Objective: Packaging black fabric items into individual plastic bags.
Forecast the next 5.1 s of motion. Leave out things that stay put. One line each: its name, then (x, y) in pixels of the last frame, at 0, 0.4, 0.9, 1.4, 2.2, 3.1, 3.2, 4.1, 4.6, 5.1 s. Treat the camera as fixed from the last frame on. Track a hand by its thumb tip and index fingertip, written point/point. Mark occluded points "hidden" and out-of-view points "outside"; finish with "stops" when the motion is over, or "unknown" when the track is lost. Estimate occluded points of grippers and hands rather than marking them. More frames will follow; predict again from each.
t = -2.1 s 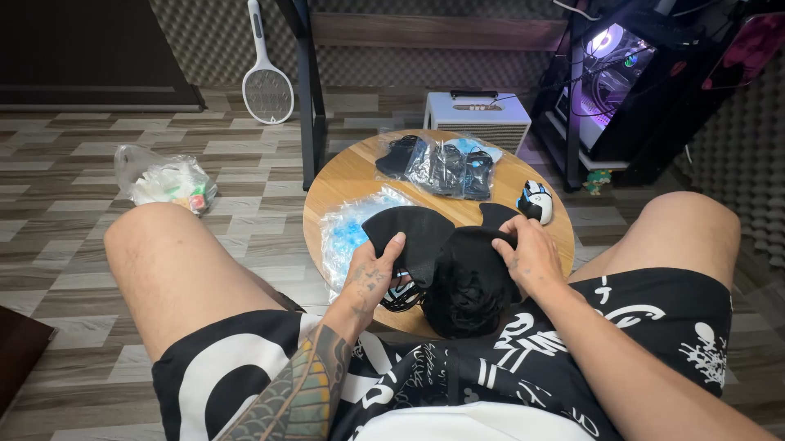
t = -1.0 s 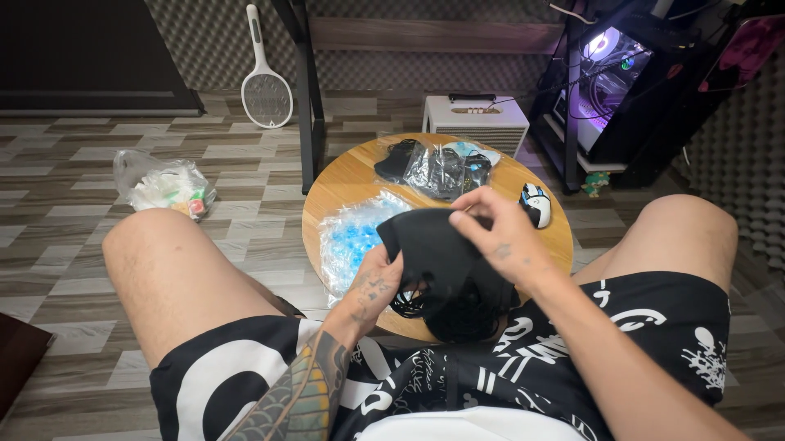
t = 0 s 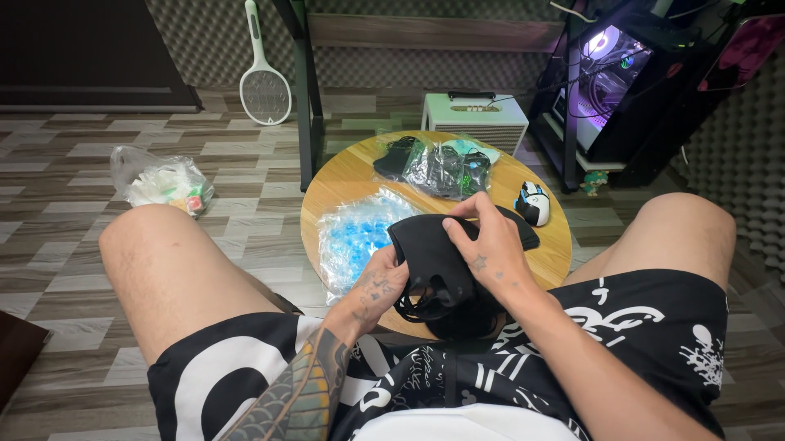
stack of black fabric masks: (432, 257) (432, 256) (435, 256) (441, 256) (441, 255) (395, 239) (397, 239) (402, 242) (396, 237) (428, 259)
black fabric mask: hidden hidden hidden hidden hidden (471, 258) (471, 258) (476, 252) (467, 240) (433, 246)
left hand: (435, 243)/(441, 261) (406, 201)/(438, 222) (428, 231)/(436, 261) (404, 215)/(412, 209) (442, 240)/(451, 251) (394, 232)/(391, 240) (395, 235)/(392, 243) (400, 236)/(397, 241) (410, 234)/(406, 241) (437, 247)/(439, 256)
right hand: (449, 223)/(454, 217) (451, 220)/(453, 210) (452, 217)/(448, 211) (462, 220)/(450, 222) (455, 214)/(444, 212) (490, 263)/(500, 242) (489, 265)/(498, 243) (506, 234)/(505, 229) (497, 208)/(486, 203) (456, 220)/(461, 216)

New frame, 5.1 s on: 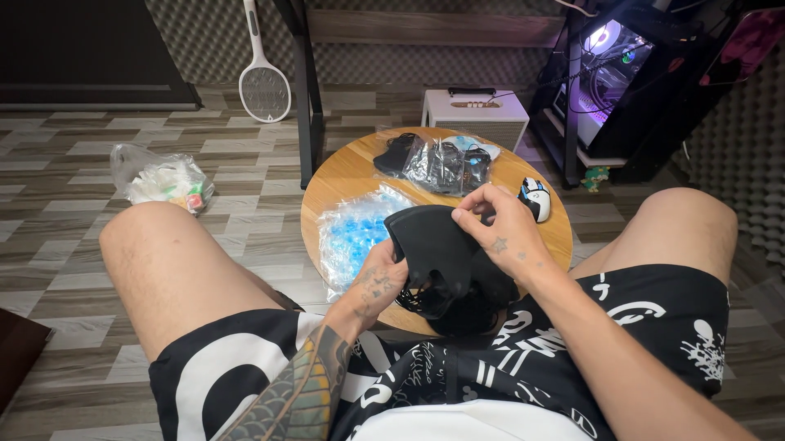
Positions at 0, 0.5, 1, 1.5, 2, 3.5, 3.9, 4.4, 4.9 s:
stack of black fabric masks: (428, 255) (436, 255) (438, 251) (442, 256) (439, 256) (414, 236) (405, 234) (424, 251) (432, 255)
black fabric mask: hidden hidden hidden hidden hidden (476, 255) (482, 240) (435, 252) (434, 246)
left hand: (437, 243)/(439, 253) (433, 237)/(439, 261) (432, 228)/(441, 254) (398, 211)/(412, 211) (393, 209)/(409, 210) (419, 233)/(420, 242) (409, 229)/(409, 240) (432, 239)/(433, 244) (439, 251)/(439, 260)
right hand: (456, 216)/(461, 213) (457, 219)/(464, 213) (455, 212)/(446, 209) (462, 222)/(447, 221) (456, 222)/(441, 222) (495, 241)/(501, 237) (523, 211)/(509, 210) (460, 219)/(458, 216) (459, 216)/(463, 215)

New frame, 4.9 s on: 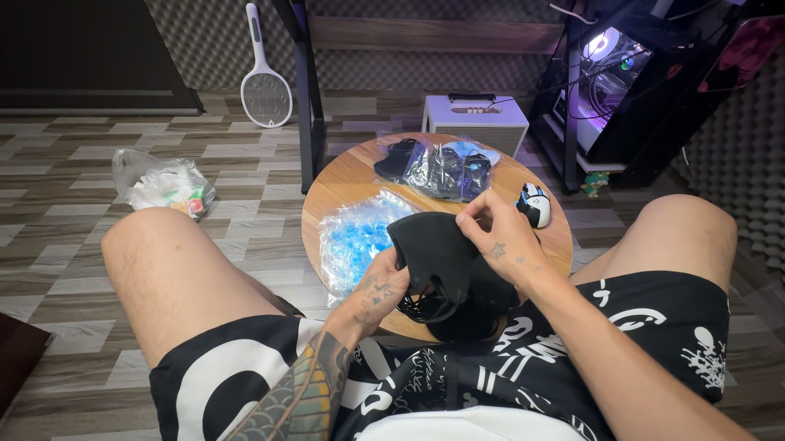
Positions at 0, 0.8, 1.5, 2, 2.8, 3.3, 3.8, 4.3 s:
stack of black fabric masks: (432, 260) (441, 260) (443, 261) (462, 233) (513, 221) (429, 242) (493, 202) (467, 244)
clear plastic bag with blue print: (363, 239) (363, 239) (363, 239) (363, 239) (376, 241) (415, 186) (456, 151) (430, 165)
left hand: (439, 255)/(440, 264) (441, 236)/(444, 247) (410, 211)/(423, 218) (450, 219)/(444, 220) (358, 258)/(339, 256) (413, 182)/(397, 171) (407, 170)/(404, 160) (398, 165)/(385, 142)
right hand: (459, 221)/(463, 220) (454, 219)/(448, 222) (460, 226)/(447, 223) (459, 224)/(471, 238) (522, 214)/(526, 222) (424, 250)/(426, 233) (503, 192)/(506, 189) (470, 234)/(473, 245)

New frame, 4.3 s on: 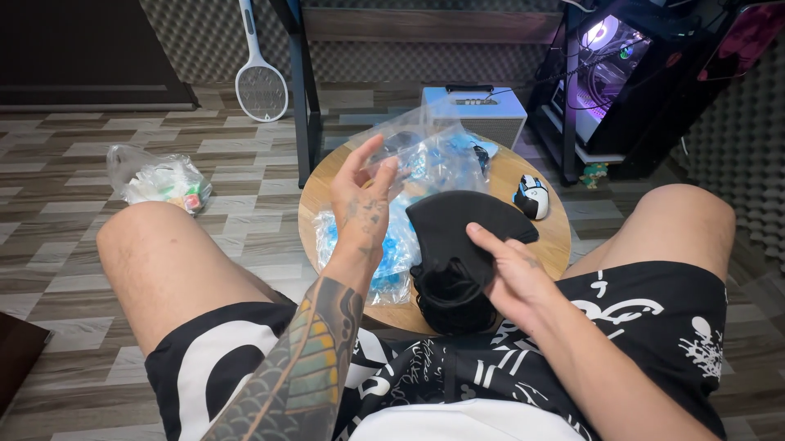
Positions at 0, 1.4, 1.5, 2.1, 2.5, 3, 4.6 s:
stack of black fabric masks: (466, 236) (487, 207) (488, 202) (486, 206) (480, 208) (479, 215) (521, 198)
clear plastic bag with blue print: (427, 157) (421, 224) (421, 220) (440, 196) (473, 203) (479, 209) (514, 192)
left hand: (395, 157)/(382, 134) (462, 186)/(482, 132) (462, 180)/(482, 126) (427, 142)/(380, 93) (462, 193)/(471, 192) (471, 211)/(472, 203) (493, 176)/(495, 180)
right hand: (469, 227)/(472, 238) (467, 210)/(517, 187) (469, 204)/(475, 206) (505, 187)/(471, 181) (495, 187)/(481, 203) (511, 191)/(487, 176) (607, 198)/(562, 196)

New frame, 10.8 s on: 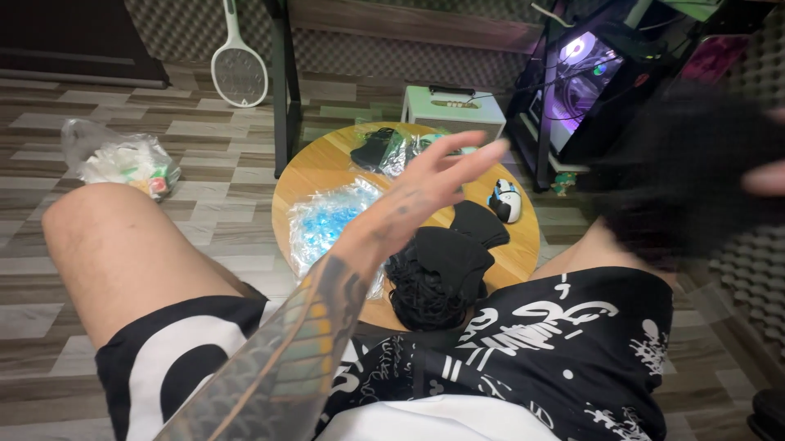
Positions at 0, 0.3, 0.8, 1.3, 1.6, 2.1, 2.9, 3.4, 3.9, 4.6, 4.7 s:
thick bundle of black fabric masks: (687, 172) (456, 222) (482, 232) (445, 281) (490, 235) (502, 174) (482, 207) stops
left hand: (497, 148)/(490, 140) (486, 207)/(442, 156) (473, 182)/(438, 183) (438, 242)/(407, 258) (460, 205)/(433, 206) (437, 225)/(408, 216) (400, 245)/(401, 243) (398, 251)/(404, 250) (414, 244)/(403, 240) (417, 245)/(408, 253) (423, 245)/(416, 246)
right hand: (743, 182)/(722, 141) (504, 229)/(476, 216) (501, 186)/(490, 185) (446, 259)/(451, 264) (482, 216)/(483, 236) (515, 159)/(526, 184) (497, 198)/(506, 198) (461, 263)/(478, 239) (476, 237)/(479, 228) (469, 223)/(472, 214) (461, 227)/(465, 216)

